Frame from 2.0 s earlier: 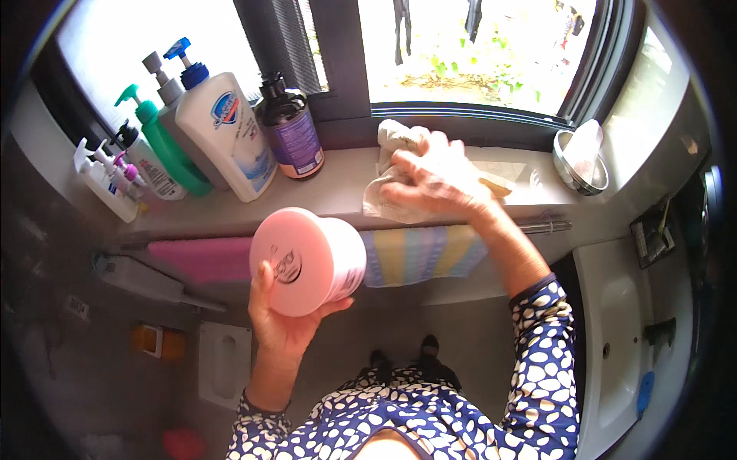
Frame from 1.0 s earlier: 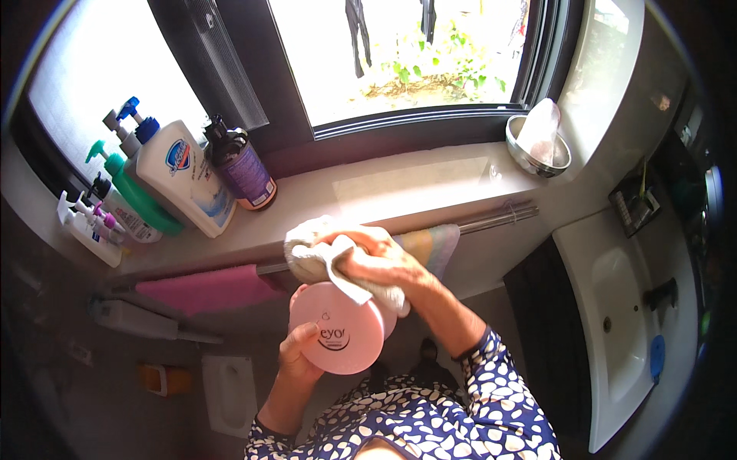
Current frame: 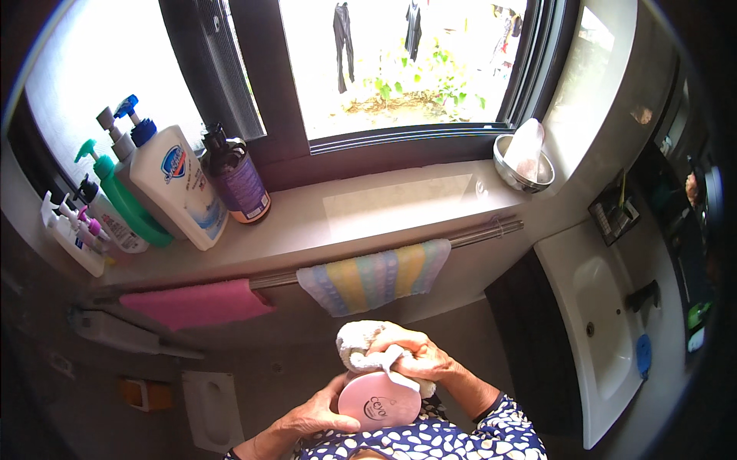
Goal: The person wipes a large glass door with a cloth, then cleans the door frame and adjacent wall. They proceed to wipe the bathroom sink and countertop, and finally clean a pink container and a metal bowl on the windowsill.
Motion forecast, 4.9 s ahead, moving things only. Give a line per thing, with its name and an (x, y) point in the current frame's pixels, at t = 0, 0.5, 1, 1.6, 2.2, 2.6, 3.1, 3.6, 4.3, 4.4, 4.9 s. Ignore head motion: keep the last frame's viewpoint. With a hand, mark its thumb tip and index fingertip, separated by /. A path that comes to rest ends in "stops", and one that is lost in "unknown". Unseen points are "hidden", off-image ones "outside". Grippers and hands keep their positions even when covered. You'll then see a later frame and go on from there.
pink round container: (380, 398) (399, 400) (389, 388) (340, 241) (322, 184) (316, 181) (310, 183) stops
off-white cleaning cloth: (368, 347) (351, 353) (424, 364) (400, 281) (387, 183) (429, 185) (456, 205) (547, 187) (540, 183) stops
white mesh soap bag: (525, 149) (525, 149) (525, 149) (525, 149) (525, 149) (525, 149) (525, 149) (525, 149) (522, 157) (525, 164) (521, 167)
left hand: (362, 424)/(354, 363) (389, 432)/(398, 369) (374, 418)/(373, 357) (309, 257)/(333, 232) (286, 178)/(292, 177) (273, 159)/(286, 167) (364, 204)/(326, 184) (503, 149)/(477, 146) (514, 131)/(515, 128) (505, 152)/(513, 157) (510, 200)/(519, 163)
right hand: (389, 361)/(372, 356) (367, 361)/(351, 354) (414, 349)/(391, 343) (384, 307)/(398, 280) (389, 194)/(378, 185) (434, 193)/(429, 183) (469, 243)/(465, 228) (546, 200)/(552, 189) (535, 197)/(540, 187) stops

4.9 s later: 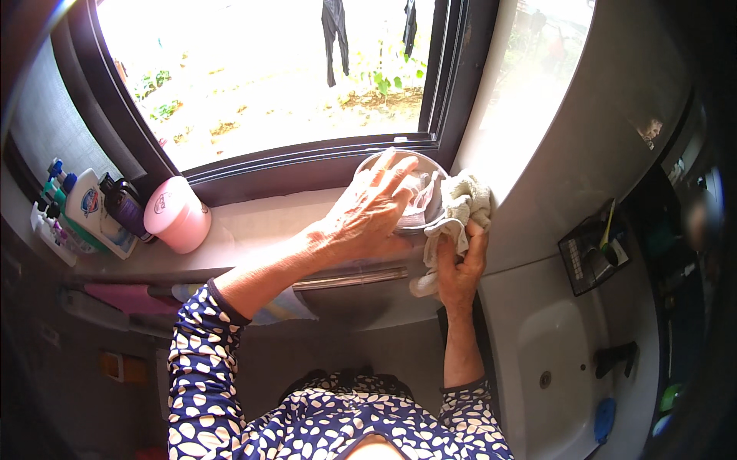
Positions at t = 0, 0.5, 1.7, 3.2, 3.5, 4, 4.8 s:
off-white cleaning cloth: (457, 216) (443, 218) (362, 246) (333, 296) (309, 288) (282, 262) (274, 387)
metal bowl: (402, 192) (378, 190) (276, 285) (272, 327) (246, 338) (250, 342) (234, 343)
white mesh soap bag: (412, 195) (380, 192) (278, 285) (281, 332) (251, 335) (254, 340) (245, 343)
left hand: (404, 236)/(418, 188) (390, 238)/(403, 209) (284, 339)/(290, 323) (281, 327)/(261, 281) (261, 338)/(269, 277) (260, 331)/(264, 294) (251, 321)/(255, 290)
right hand: (448, 235)/(462, 220) (442, 232)/(457, 211) (347, 322)/(370, 278) (321, 338)/(343, 297) (306, 344)/(323, 299) (314, 303)/(292, 273) (311, 349)/(310, 319)

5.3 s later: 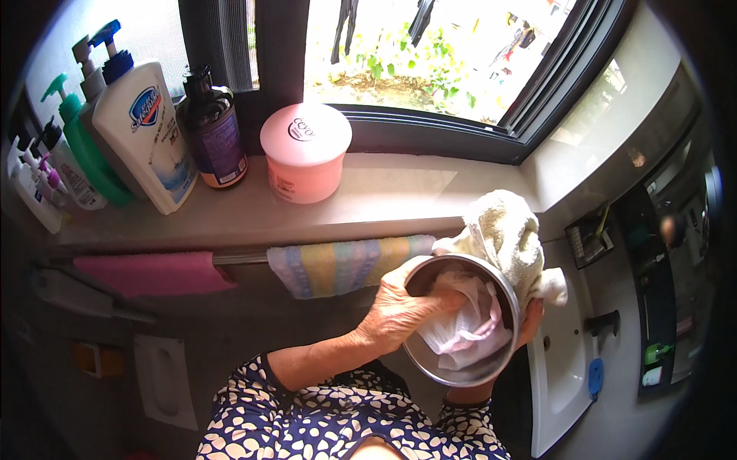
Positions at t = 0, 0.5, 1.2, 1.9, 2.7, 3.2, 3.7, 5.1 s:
off-white cleaning cloth: (504, 239) (430, 340) (426, 333) (515, 170) (389, 161) (517, 168) (399, 181) (522, 236)
metal bowl: (459, 320) (448, 262) (461, 244) (448, 276) (413, 313) (421, 292) (421, 288) (522, 173)
white mesh soap bag: (463, 320) (455, 261) (465, 248) (451, 281) (412, 318) (420, 298) (420, 293) (511, 159)
left hand: (459, 297)/(453, 262) (444, 245)/(432, 220) (456, 237)/(448, 220) (444, 270)/(435, 239) (399, 309)/(387, 275) (394, 284)/(379, 255) (387, 282)/(367, 254) (491, 161)/(452, 132)
right hand: (535, 299)/(500, 261) (464, 326)/(473, 299) (461, 317)/(449, 289) (504, 181)/(508, 161) (386, 199)/(374, 178) (506, 180)/(507, 173) (421, 213)/(402, 204) (521, 260)/(522, 233)

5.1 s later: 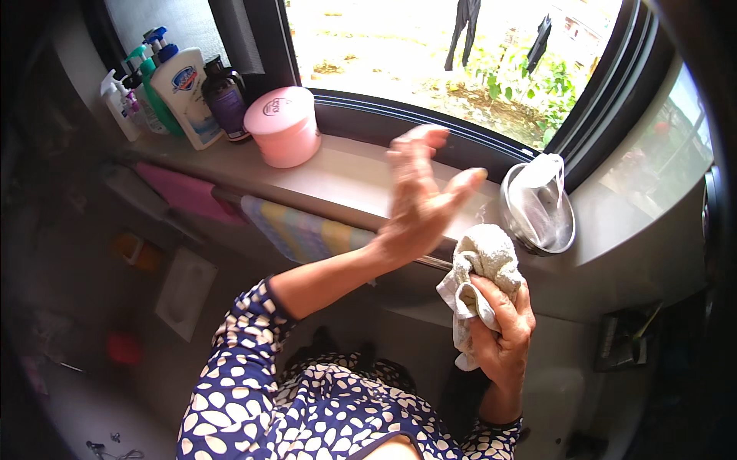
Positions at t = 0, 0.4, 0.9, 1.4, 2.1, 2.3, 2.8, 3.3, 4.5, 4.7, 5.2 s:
pink round container: (283, 127) (281, 127) (279, 130) (296, 134) (308, 144) (309, 147) (302, 140) (290, 161) (269, 187) (270, 179) (290, 190)
off-white cleaning cloth: (480, 282) (416, 170) (331, 174) (305, 124) (337, 119) (286, 140) (328, 131) (259, 105) (303, 167) (277, 205) (341, 188)
left hand: (470, 174)/(430, 132) (300, 153)/(246, 112) (303, 156)/(256, 115) (313, 173)/(279, 124) (323, 174)/(289, 125) (316, 184)/(290, 129) (320, 168)/(285, 121) (310, 180)/(277, 128) (258, 232)/(276, 160) (285, 235)/(279, 161) (276, 244)/(277, 163)
right hand: (472, 313)/(476, 277) (397, 199)/(397, 173) (339, 218)/(323, 197) (301, 166)/(289, 131) (324, 146)/(320, 116) (274, 193)/(260, 155) (329, 117)/(340, 103) (248, 133)/(250, 119) (279, 207)/(294, 178) (238, 246)/(235, 226) (328, 214)/(349, 188)

